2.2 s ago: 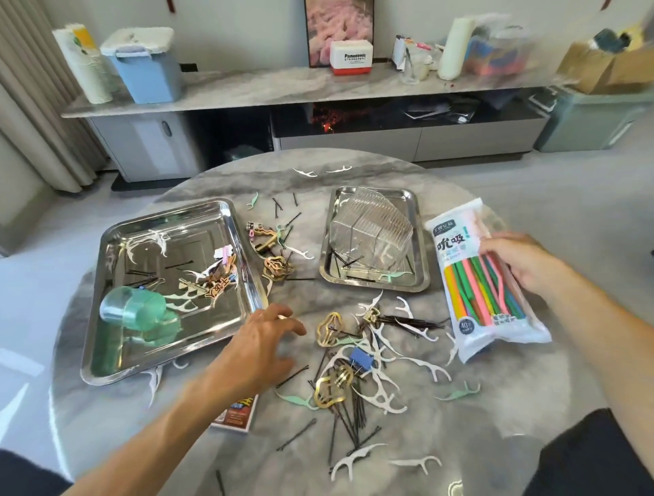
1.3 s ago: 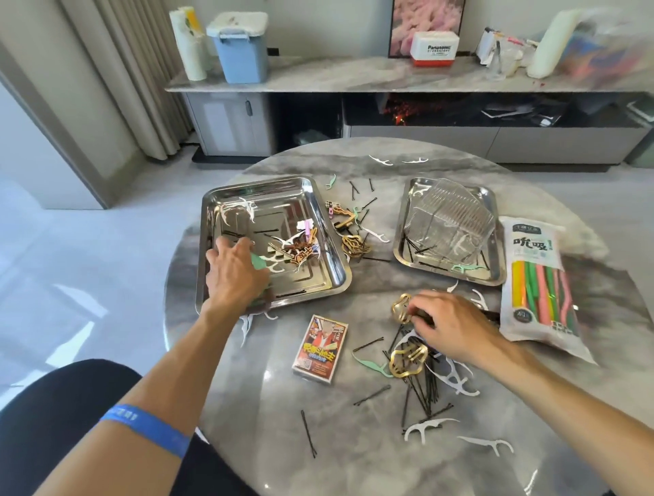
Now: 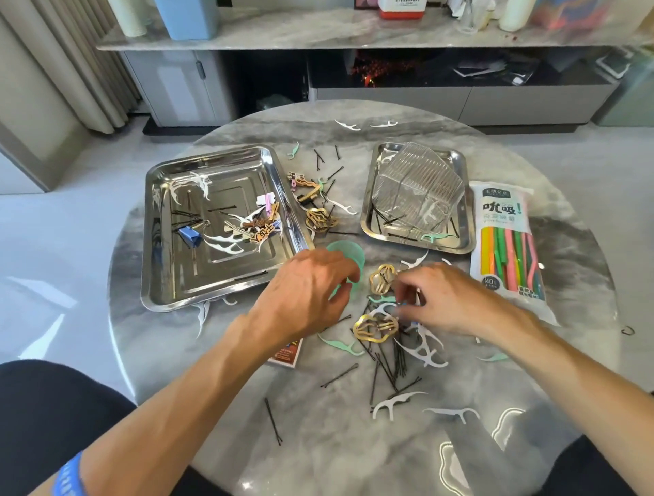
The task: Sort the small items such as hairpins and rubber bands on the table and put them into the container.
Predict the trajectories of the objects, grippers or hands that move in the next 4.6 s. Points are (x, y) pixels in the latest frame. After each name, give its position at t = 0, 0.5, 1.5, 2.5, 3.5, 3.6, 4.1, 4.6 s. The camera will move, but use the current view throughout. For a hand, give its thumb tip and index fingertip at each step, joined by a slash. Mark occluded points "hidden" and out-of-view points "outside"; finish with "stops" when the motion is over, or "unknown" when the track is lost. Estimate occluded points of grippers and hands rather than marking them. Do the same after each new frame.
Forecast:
white floss pick: (395, 401) (399, 377) (326, 249) hidden hidden hidden hidden hidden
white floss pick: (453, 412) (445, 410) (391, 284) hidden hidden hidden hidden hidden
green floss pick: (339, 345) (339, 345) (339, 345) (351, 346) (342, 237) (342, 249) hidden hidden
white floss pick: (421, 354) (421, 354) (421, 354) (418, 327) (393, 270) (392, 268) (366, 240) (344, 234)
left hand: (352, 292)/(356, 287) (387, 369)/(378, 369) (328, 245)/(332, 242) (343, 337)/(343, 338) (340, 243)/(344, 228) (331, 243)/(339, 222) (336, 239)/(336, 234) (333, 246)/(336, 242)
right hand: (397, 321)/(405, 311) (458, 412)/(455, 387) (401, 297)/(399, 294) (412, 343)/(427, 335) (392, 284)/(396, 287) (389, 283)/(393, 285) (370, 249)/(372, 245) (346, 245)/(353, 244)

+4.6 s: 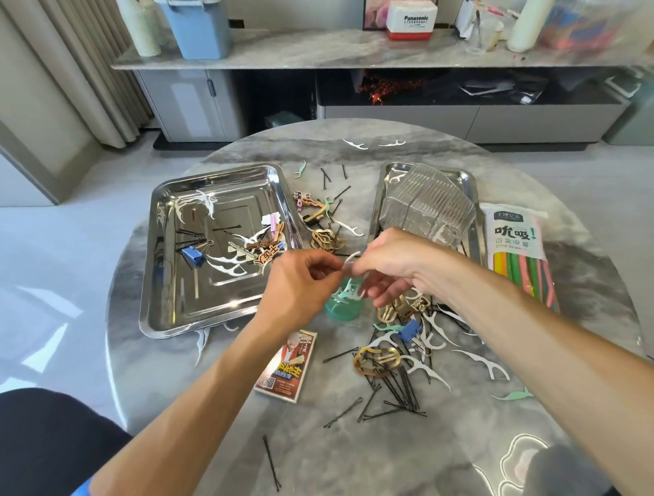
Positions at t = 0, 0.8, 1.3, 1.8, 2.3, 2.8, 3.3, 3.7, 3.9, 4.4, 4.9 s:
green plastic cup: (344, 300) (344, 295) (357, 329) (357, 329) (357, 329) (357, 329) (357, 329) (360, 323) (348, 307) (337, 301) (337, 301)
white floss pick: (482, 362) (466, 364) (433, 301) hidden hidden hidden hidden hidden hidden hidden hidden
white floss pick: (424, 369) (424, 369) (424, 369) (424, 369) (424, 369) (441, 378) (368, 303) hidden hidden hidden hidden
white floss pick: hidden hidden (343, 268) (354, 275) (367, 267) (357, 322) hidden hidden hidden hidden hidden
white floss pick: hidden (463, 297) (463, 297) (463, 297) (463, 297) (463, 297) (463, 297) (460, 293) (459, 291) (448, 308) (436, 292)
blue binder clip: (409, 330) (409, 330) (409, 330) (409, 330) (418, 334) (423, 345) stops
left hand: (339, 274)/(342, 270) (346, 294)/(336, 262) (359, 295)/(354, 287) (343, 263)/(341, 266) (351, 264)/(348, 270) (357, 312)/(353, 310) (360, 296)/(360, 296) (369, 340)/(379, 285) (364, 316)/(368, 275) (383, 344)/(377, 336) (390, 340)/(374, 331)
right hand: (353, 272)/(359, 272) (468, 353)/(465, 353) (429, 305)/(427, 298) (390, 273)/(391, 277) (420, 354)/(435, 346) (437, 367)/(446, 371) (368, 296)/(369, 288) (450, 294)/(453, 298) (456, 295)/(472, 300) (436, 306)/(448, 306) (427, 291)/(437, 289)

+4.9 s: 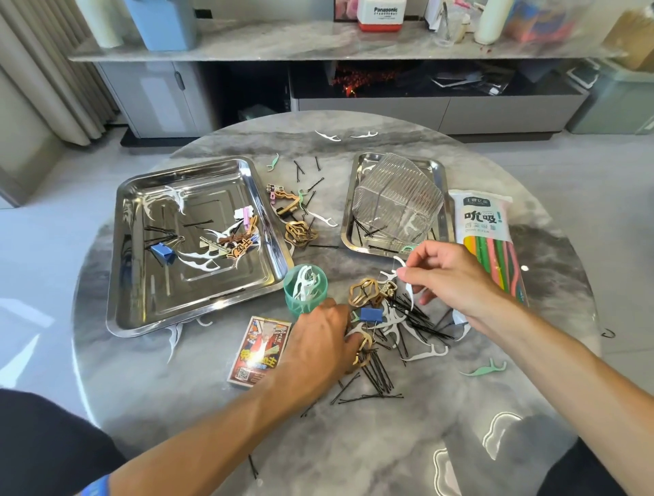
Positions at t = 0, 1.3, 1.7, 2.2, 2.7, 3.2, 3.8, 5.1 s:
white floss pick: (356, 329) (291, 253) (318, 289) hidden hidden hidden hidden hidden
white floss pick: (426, 354) (426, 354) (426, 354) (394, 311) (377, 274) (309, 275) hidden hidden
green floss pick: hidden (359, 322) (359, 322) (363, 326) (329, 301) (288, 272) hidden hidden
blue binder clip: (371, 314) (371, 314) (371, 314) (371, 314) (371, 314) (371, 314) (387, 333) (360, 302)
left hand: (363, 325)/(348, 318) (296, 253)/(298, 256) (334, 291)/(341, 286) (355, 319)/(349, 317) (336, 303)/(328, 310) (278, 262)/(286, 259) (376, 335)/(386, 323) (394, 290)/(400, 294)
right hand: (397, 276)/(406, 273) (381, 267)/(376, 263) (428, 342)/(427, 337) (392, 322)/(401, 328) (394, 273)/(386, 269) (321, 273)/(307, 270) (402, 296)/(391, 284) (402, 293)/(389, 266)

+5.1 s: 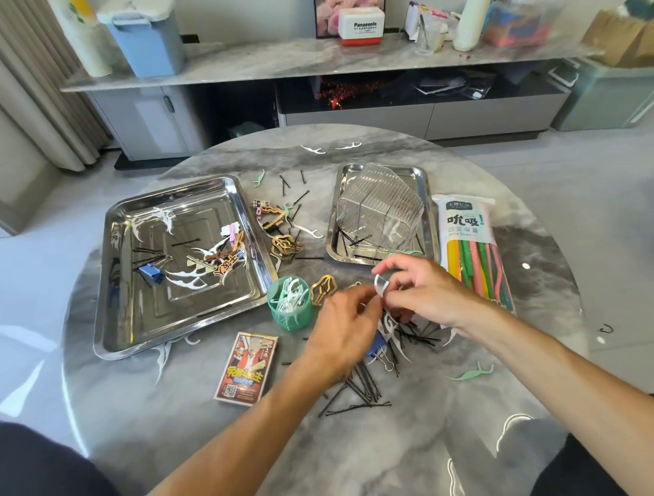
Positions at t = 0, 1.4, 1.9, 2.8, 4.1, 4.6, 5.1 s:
white floss pick: (380, 285) (271, 271) (267, 284) hidden hidden hidden hidden
white floss pick: hidden (367, 324) (367, 324) (383, 317) (357, 328) (359, 321) (378, 289)
left hand: (375, 298)/(381, 302) (268, 266)/(272, 258) (279, 278)/(282, 266) (366, 308)/(365, 305) (282, 287)/(267, 310) (316, 282)/(300, 306) (352, 306)/(358, 304)
right hand: (384, 301)/(370, 275) (326, 273)/(316, 267) (334, 279)/(323, 273) (390, 307)/(390, 305) (383, 330)/(368, 314) (370, 323)/(372, 318) (382, 298)/(388, 295)

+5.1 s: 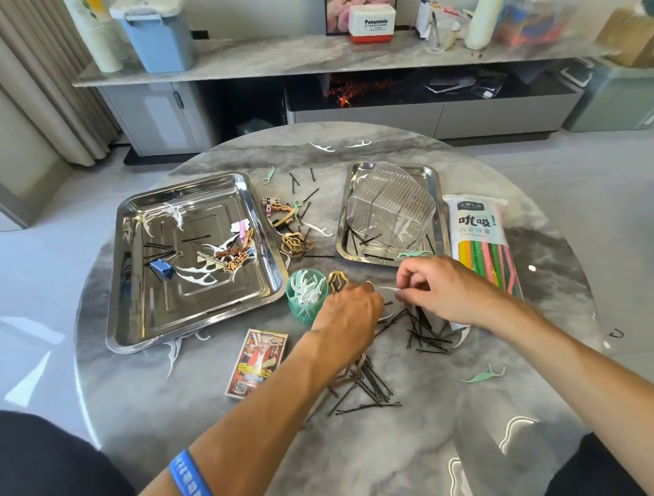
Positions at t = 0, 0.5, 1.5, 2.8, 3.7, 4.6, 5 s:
white floss pick: (390, 289) (397, 264) (322, 280) hidden hidden hidden hidden
green floss pick: (483, 376) (483, 376) (483, 376) (483, 376) (483, 376) (467, 378) (470, 396)
white floss pick: (462, 336) (462, 336) (462, 336) (462, 336) (462, 336) (468, 341) (452, 349)
left hand: (363, 305)/(369, 303) (380, 322)/(372, 318) (290, 275)/(293, 267) (312, 295)/(322, 280) (458, 353)/(454, 347) (442, 374)/(431, 374) (445, 374)/(447, 372)
right hand: (393, 298)/(401, 295) (394, 266)/(401, 269) (326, 271)/(320, 271) (332, 282)/(323, 277) (502, 380)/(506, 374) (477, 340)/(471, 339) (455, 350)/(466, 354)

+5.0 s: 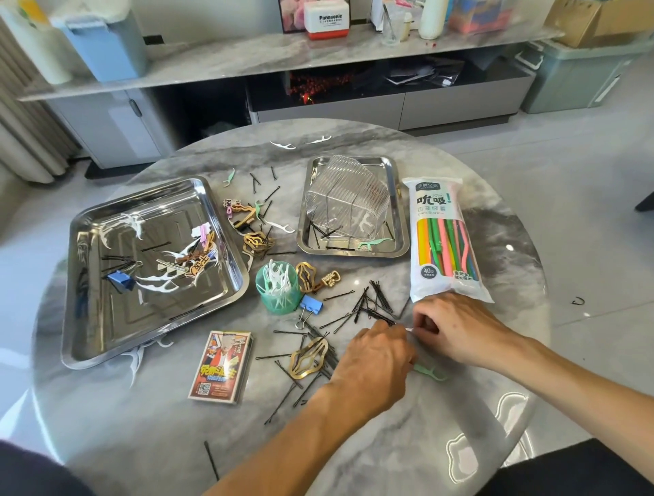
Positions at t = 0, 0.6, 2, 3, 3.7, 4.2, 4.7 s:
clear ribbed plastic container: (346, 199) (346, 199) (334, 194) (120, 218) outside stops
large steel tray: (153, 267) (153, 267) (153, 267) (153, 267) (142, 264) (169, 245) (201, 229)
green floss pick: (427, 371) (333, 298) hidden hidden hidden hidden hidden
white floss pick: (411, 329) (369, 295) hidden hidden hidden hidden hidden
left hand: (404, 353)/(407, 351) (317, 306)/(329, 289) (302, 309)/(280, 248) (289, 295)/(276, 277) (135, 344)/(133, 361) (115, 354)/(124, 340) (161, 337)/(161, 324)
right hand: (414, 330)/(423, 333) (375, 301)/(380, 299) (343, 219)/(373, 167) (155, 248)/(182, 220) (190, 314)/(174, 299) (213, 288)/(201, 295) (246, 272)/(235, 278)

